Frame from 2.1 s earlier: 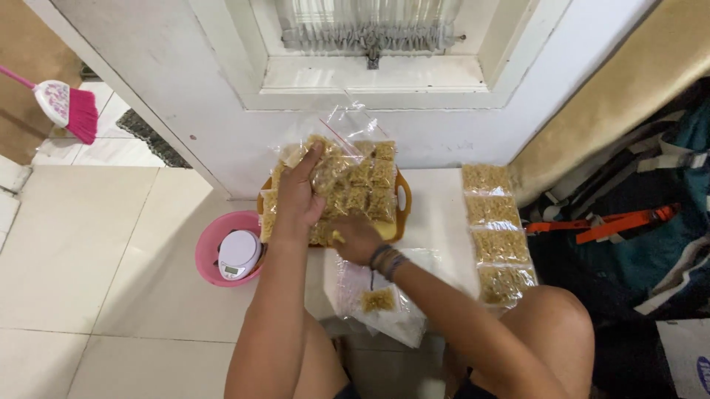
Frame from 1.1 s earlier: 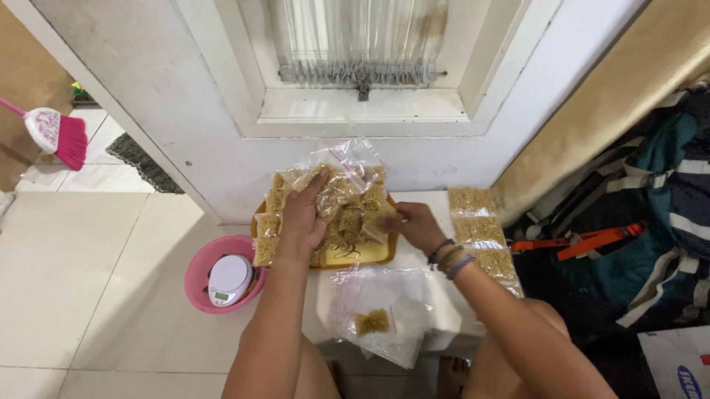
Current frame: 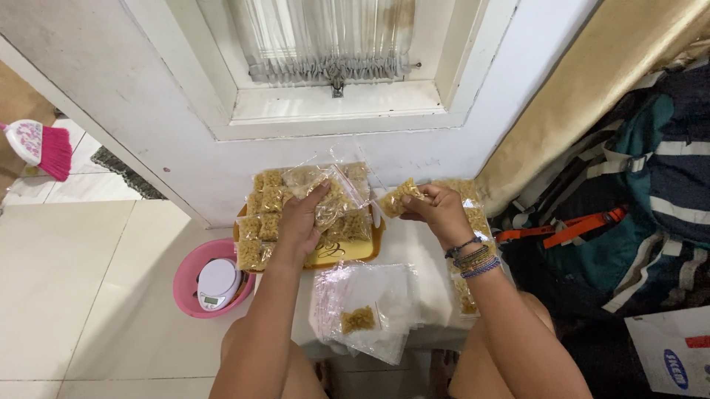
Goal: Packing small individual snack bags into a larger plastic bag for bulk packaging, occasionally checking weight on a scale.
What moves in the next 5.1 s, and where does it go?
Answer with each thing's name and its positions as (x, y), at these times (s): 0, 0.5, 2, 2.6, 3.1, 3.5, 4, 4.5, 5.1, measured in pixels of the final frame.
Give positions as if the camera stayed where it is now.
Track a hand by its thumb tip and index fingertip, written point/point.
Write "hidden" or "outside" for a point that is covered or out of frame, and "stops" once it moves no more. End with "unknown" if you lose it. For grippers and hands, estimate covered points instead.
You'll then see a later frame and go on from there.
large clear zip bag of snack packets: (330, 192) (334, 196) (361, 222) (364, 224) stops
small yellow snack packet: (399, 198) (415, 194) (384, 209) (381, 207) (375, 206) (370, 204) (362, 204) stops
left hand: (324, 190)/(320, 194) (322, 192)/(319, 198) (362, 200)/(347, 220) (363, 196)/(352, 216) (364, 192)/(361, 209) (377, 200)/(369, 220) (367, 212)/(365, 216) (378, 208)/(367, 217) (364, 208)/(363, 212)
right hand: (408, 201)/(409, 194) (407, 203)/(417, 188) (404, 218)/(399, 198) (405, 208)/(404, 195) (405, 201)/(394, 199) (401, 207)/(388, 197) (391, 221)/(381, 207) (393, 222)/(384, 204) (401, 210)/(399, 205)

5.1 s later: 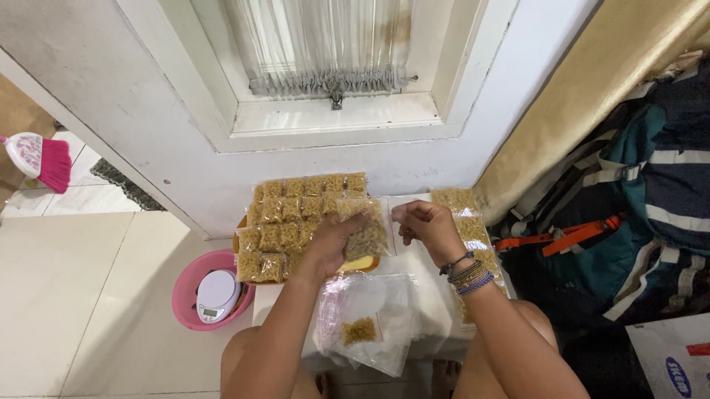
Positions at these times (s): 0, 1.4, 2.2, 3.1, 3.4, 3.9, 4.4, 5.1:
left hand: (363, 217)/(361, 220) (373, 226)/(368, 221) (366, 217)/(366, 221) (367, 225)/(366, 225) (368, 225)/(366, 218) (374, 237)/(370, 217) stops

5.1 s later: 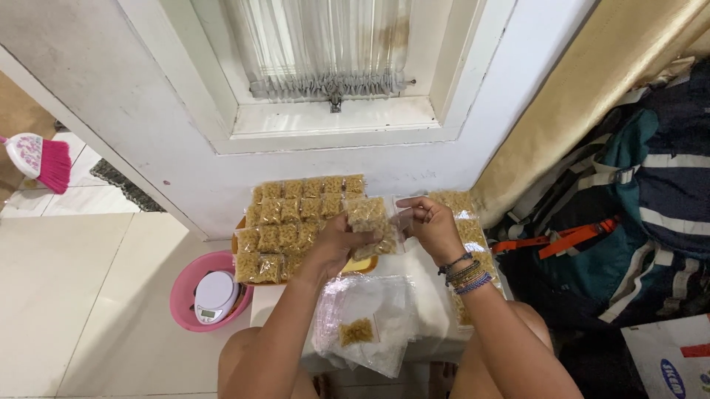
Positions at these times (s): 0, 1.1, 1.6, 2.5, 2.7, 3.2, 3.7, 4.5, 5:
large clear zip bag of snack packets: (372, 226) (370, 230) (374, 229) (371, 234) (373, 233) (363, 215) (367, 219) (381, 216) (386, 220)
small yellow snack packet: (365, 211) (363, 210) (364, 208) (360, 216) (363, 215) (345, 205) hidden hidden hidden
left hand: (376, 242)/(369, 217) (368, 220)/(364, 221) (363, 216)/(363, 222) (369, 225)/(366, 225) (378, 232)/(371, 223) (365, 216)/(354, 206) (363, 216)/(358, 210) (397, 240)/(386, 227) (373, 216)/(339, 217)
right hand: (402, 223)/(399, 202) (399, 224)/(394, 209) (401, 221)/(395, 208) (404, 221)/(396, 213) (405, 216)/(396, 209) (386, 216)/(410, 198) (396, 212)/(389, 213) (407, 205)/(402, 204) (407, 207)/(405, 201)

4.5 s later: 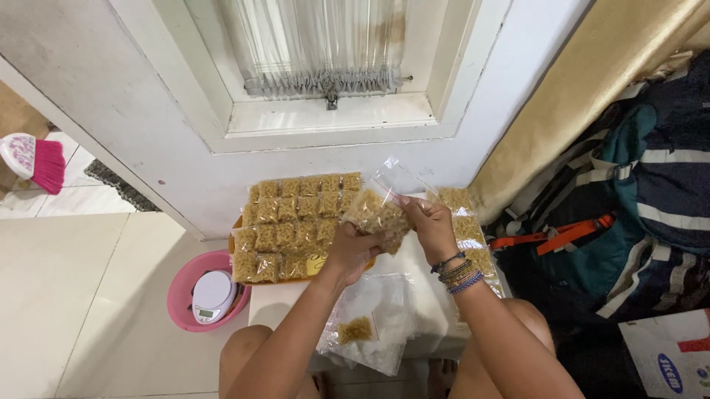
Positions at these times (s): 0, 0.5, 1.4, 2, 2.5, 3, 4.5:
large clear zip bag of snack packets: (379, 213) (384, 217) (378, 232) (378, 236) (385, 239) (386, 240) (381, 223)
left hand: (395, 236)/(384, 223) (372, 213)/(337, 214) (371, 225)/(364, 207) (362, 218)/(362, 206) (354, 220)/(359, 210) (348, 214)/(358, 213) (382, 235)/(374, 223)
right hand: (406, 202)/(401, 200) (406, 203)/(403, 197) (403, 215)/(395, 207) (408, 214)/(398, 206) (417, 213)/(406, 209) (422, 212)/(410, 212) (403, 217)/(396, 219)

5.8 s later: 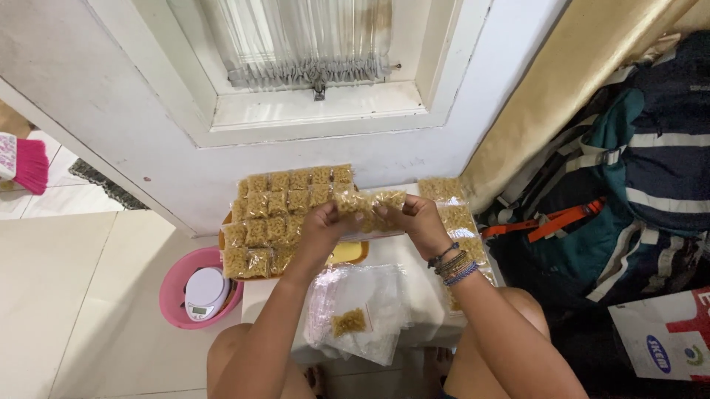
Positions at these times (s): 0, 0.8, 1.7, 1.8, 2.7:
left hand: (359, 225)/(352, 209) (359, 220)/(353, 213) (364, 223)/(357, 214) (360, 223)/(354, 213) (352, 213)/(345, 192)
right hand: (380, 210)/(390, 213) (384, 209)/(392, 217) (388, 211)/(397, 214) (384, 216)/(394, 211) (397, 206)/(403, 193)

